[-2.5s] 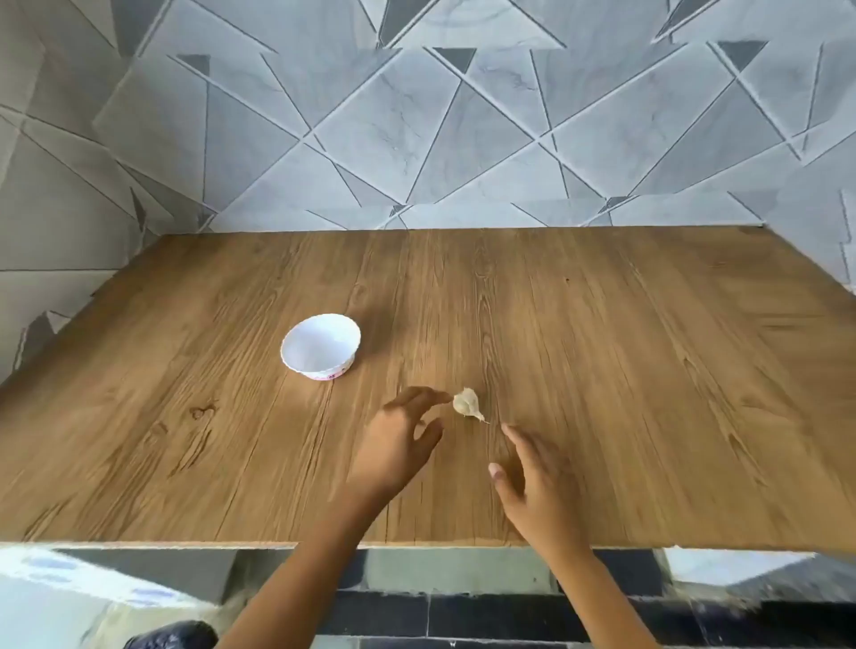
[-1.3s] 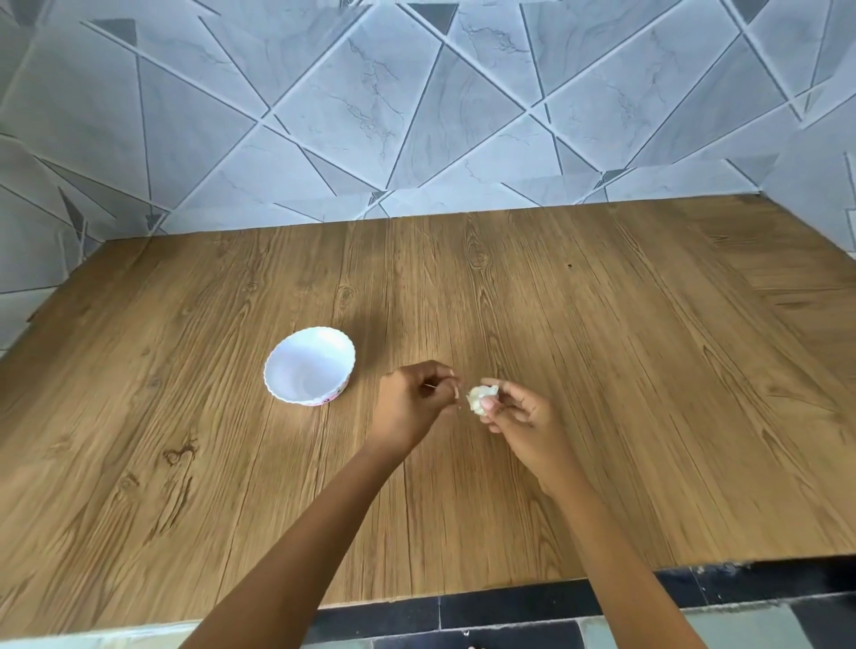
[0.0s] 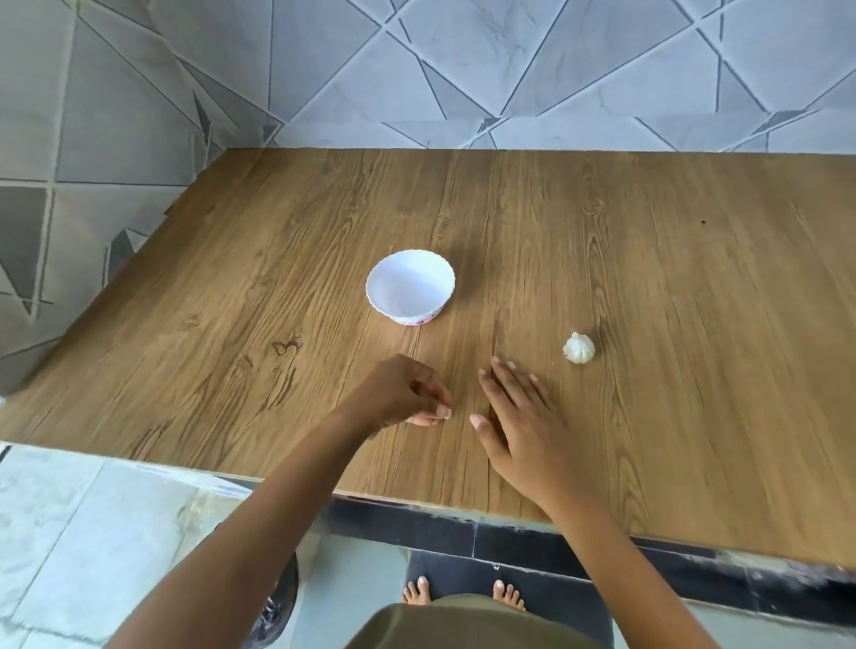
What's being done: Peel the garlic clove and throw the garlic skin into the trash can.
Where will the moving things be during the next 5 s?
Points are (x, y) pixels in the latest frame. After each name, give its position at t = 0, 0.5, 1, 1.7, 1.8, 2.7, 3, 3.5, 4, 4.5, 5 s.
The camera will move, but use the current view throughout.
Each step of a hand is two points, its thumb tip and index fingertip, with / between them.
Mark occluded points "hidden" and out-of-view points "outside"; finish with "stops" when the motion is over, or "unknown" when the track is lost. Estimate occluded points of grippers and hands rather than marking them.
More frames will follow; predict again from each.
garlic clove: (443, 411) (443, 412) (449, 391) (450, 387) (451, 386) (450, 385) (449, 386) (448, 390) (446, 383) (439, 388) (453, 393)
left hand: (446, 412)/(444, 406) (448, 410)/(446, 405) (446, 393)/(448, 388) (446, 390)/(455, 376) (447, 387)/(456, 378) (446, 384)/(452, 382) (446, 384)/(447, 382) (447, 387)/(450, 385) (431, 385)/(440, 379) (435, 380)/(439, 375) (432, 387)/(438, 381)
right hand: (475, 412)/(482, 369) (476, 413)/(484, 372) (476, 408)/(475, 382) (451, 395)/(451, 390) (452, 392)/(448, 390) (454, 381)/(441, 395) (455, 381)/(447, 391) (454, 380)/(443, 393) (461, 379)/(450, 387) (440, 386)/(437, 380) (453, 391)/(437, 386)

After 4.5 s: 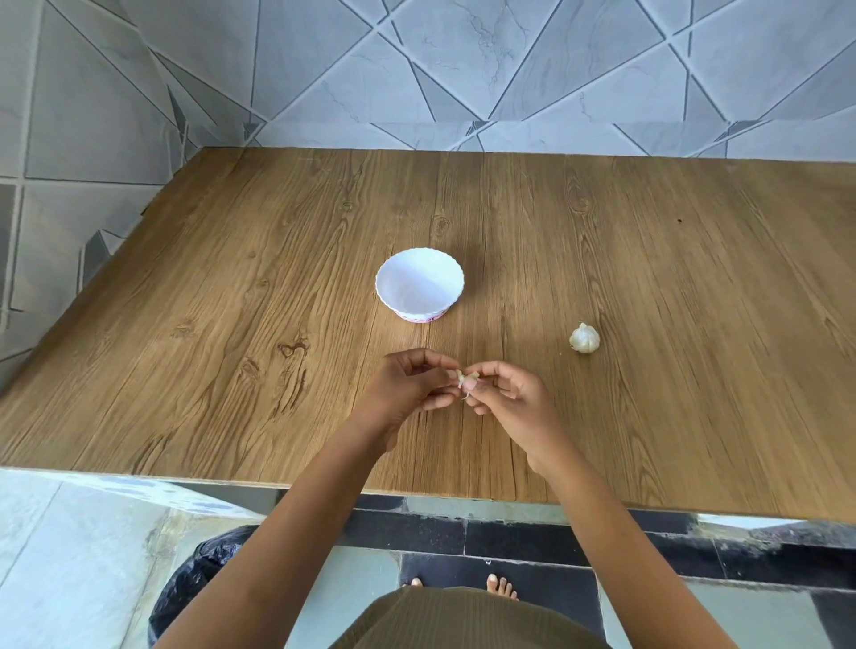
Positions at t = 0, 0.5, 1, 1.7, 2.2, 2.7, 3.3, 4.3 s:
garlic clove: (461, 381) (474, 385) (476, 386) (484, 388) (488, 393) (451, 406) (475, 392) (479, 403)
left hand: (457, 373)/(461, 369) (453, 381)/(460, 375) (465, 385)/(465, 371) (470, 383)/(477, 376) (426, 392)/(444, 389) (367, 454)/(376, 449) (387, 352)/(387, 349) (480, 404)/(481, 399)
right hand: (463, 379)/(460, 374) (474, 384)/(459, 380) (475, 384)/(466, 377) (481, 382)/(474, 386) (484, 377)/(480, 378) (444, 393)/(442, 393) (470, 387)/(469, 380) (484, 401)/(480, 396)

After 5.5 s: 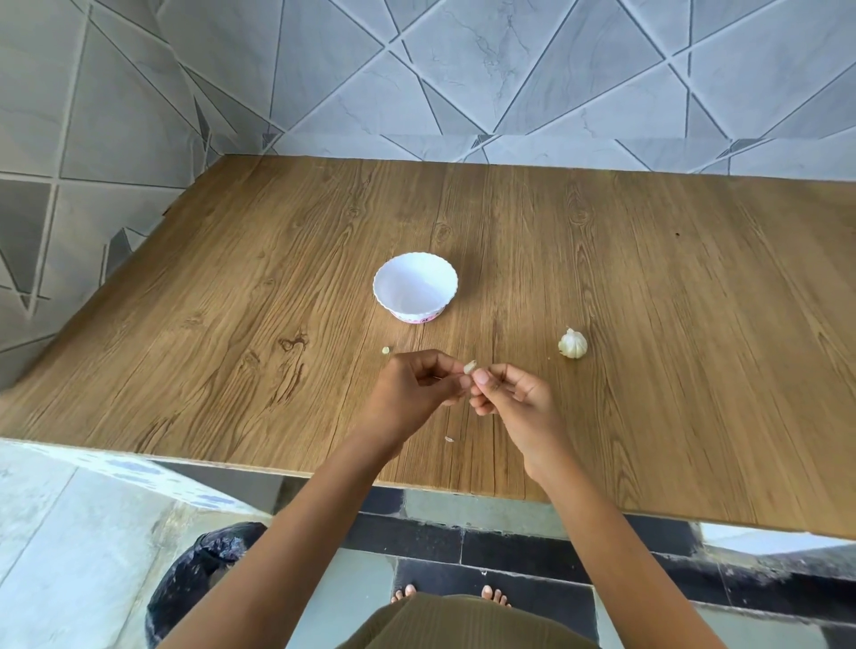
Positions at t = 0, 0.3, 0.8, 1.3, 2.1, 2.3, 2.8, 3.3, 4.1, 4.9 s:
garlic clove: (469, 369) (475, 366) (459, 376) (464, 374) (469, 383) (469, 389) (459, 392) (455, 387) (456, 386) (460, 392)
left hand: (469, 381)/(468, 376) (469, 379)/(471, 378) (449, 381)/(443, 385) (461, 379)/(461, 371) (464, 385)/(479, 374) (467, 386)/(476, 384) (451, 390)/(460, 379) (448, 388)/(463, 377) (448, 383)/(450, 380) (454, 389)/(462, 391)
right hand: (473, 374)/(466, 382) (476, 375)/(487, 398) (459, 390)/(468, 378) (469, 377)/(468, 363) (478, 382)/(485, 384) (479, 385)/(486, 390) (461, 394)/(473, 398) (454, 389)/(454, 391) (455, 388)/(453, 389) (463, 392)/(462, 407)

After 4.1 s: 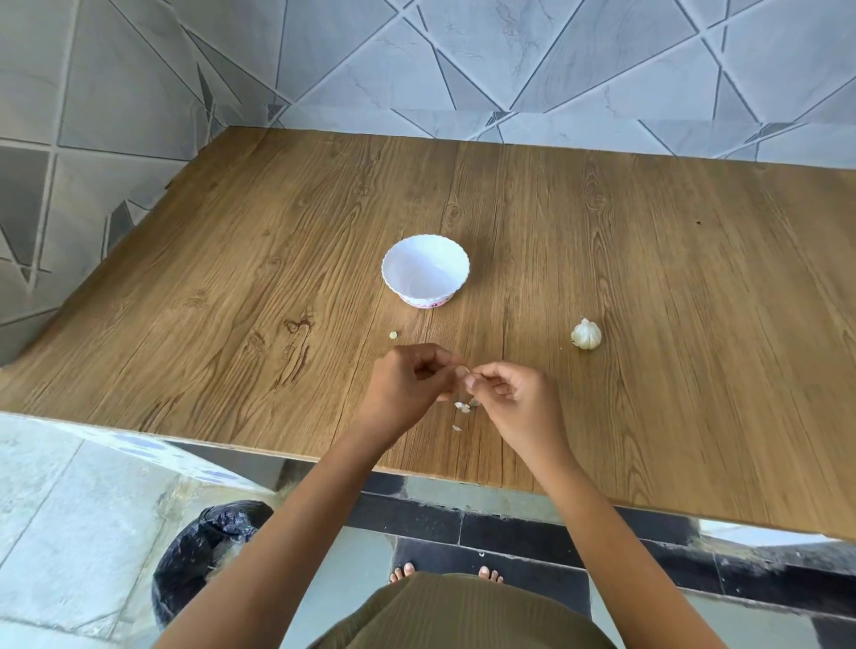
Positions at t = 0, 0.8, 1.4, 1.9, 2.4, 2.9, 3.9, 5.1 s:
garlic clove: (465, 375) (470, 381) (469, 370) (456, 367) (381, 331) stops
papery garlic skin: (464, 407) (464, 407) (464, 407) (474, 371) (456, 375) (447, 402) hidden (557, 408)
left hand: (458, 371)/(460, 368) (464, 378)/(472, 380) (462, 370)/(472, 368) (449, 367)/(457, 355) (380, 335)/(383, 328) (360, 327)/(375, 319) (474, 424)/(494, 412) (457, 342)/(486, 344)
right hand: (465, 377)/(463, 377) (473, 381)/(472, 397) (476, 376)/(466, 385) (484, 374)/(475, 382) (457, 382)/(461, 384) (469, 395)/(472, 380) (508, 432)/(524, 393) (555, 376)/(533, 365)

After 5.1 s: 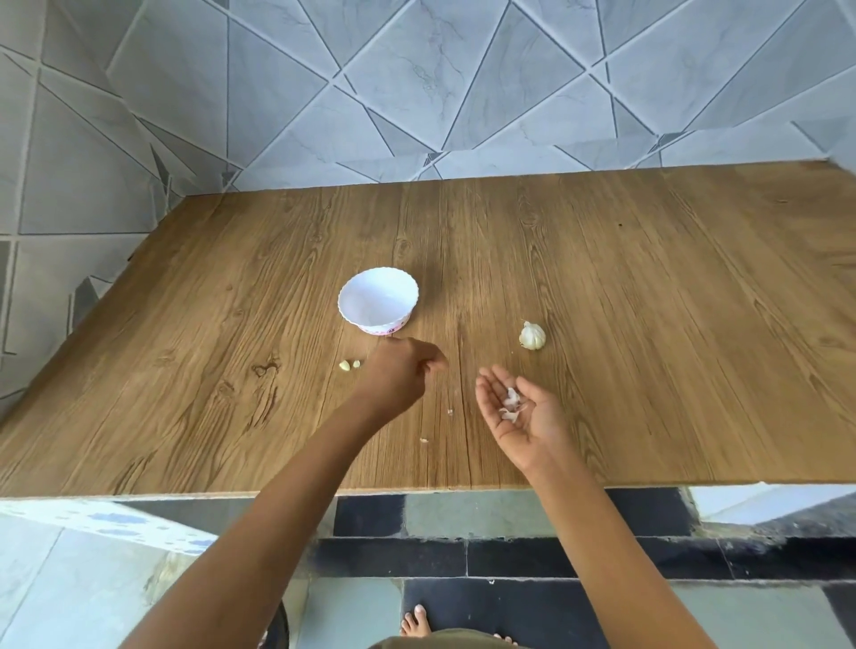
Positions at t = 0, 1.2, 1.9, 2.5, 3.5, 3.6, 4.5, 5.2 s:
papery garlic skin: (511, 405) (505, 414) (479, 412) (472, 407) (364, 426) (310, 456) (174, 635) hidden
left hand: (412, 359)/(441, 357) (425, 448)/(432, 443) (465, 399)/(480, 398) (465, 392)/(463, 387) (285, 435)/(294, 421) (215, 494)/(221, 478) outside (205, 645)/(205, 635)
right hand: (506, 376)/(483, 369) (495, 385)/(474, 380) (467, 386)/(463, 384) (461, 380)/(455, 378) (352, 395)/(322, 402) (295, 429)/(260, 440) (151, 627)/(153, 640) (211, 600)/(215, 617)

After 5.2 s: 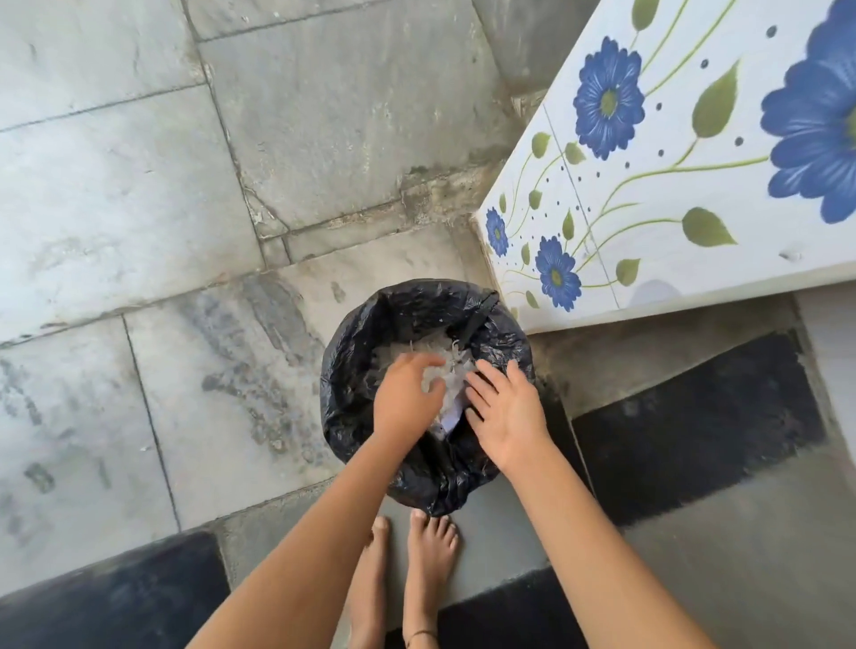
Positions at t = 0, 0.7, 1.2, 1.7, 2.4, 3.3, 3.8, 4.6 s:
left hand: (435, 379)/(441, 362) (469, 364)/(464, 329) (441, 408)/(430, 351) unknown
right hand: (503, 361)/(469, 364) (499, 351)/(467, 349) (556, 418)/(569, 370) unknown

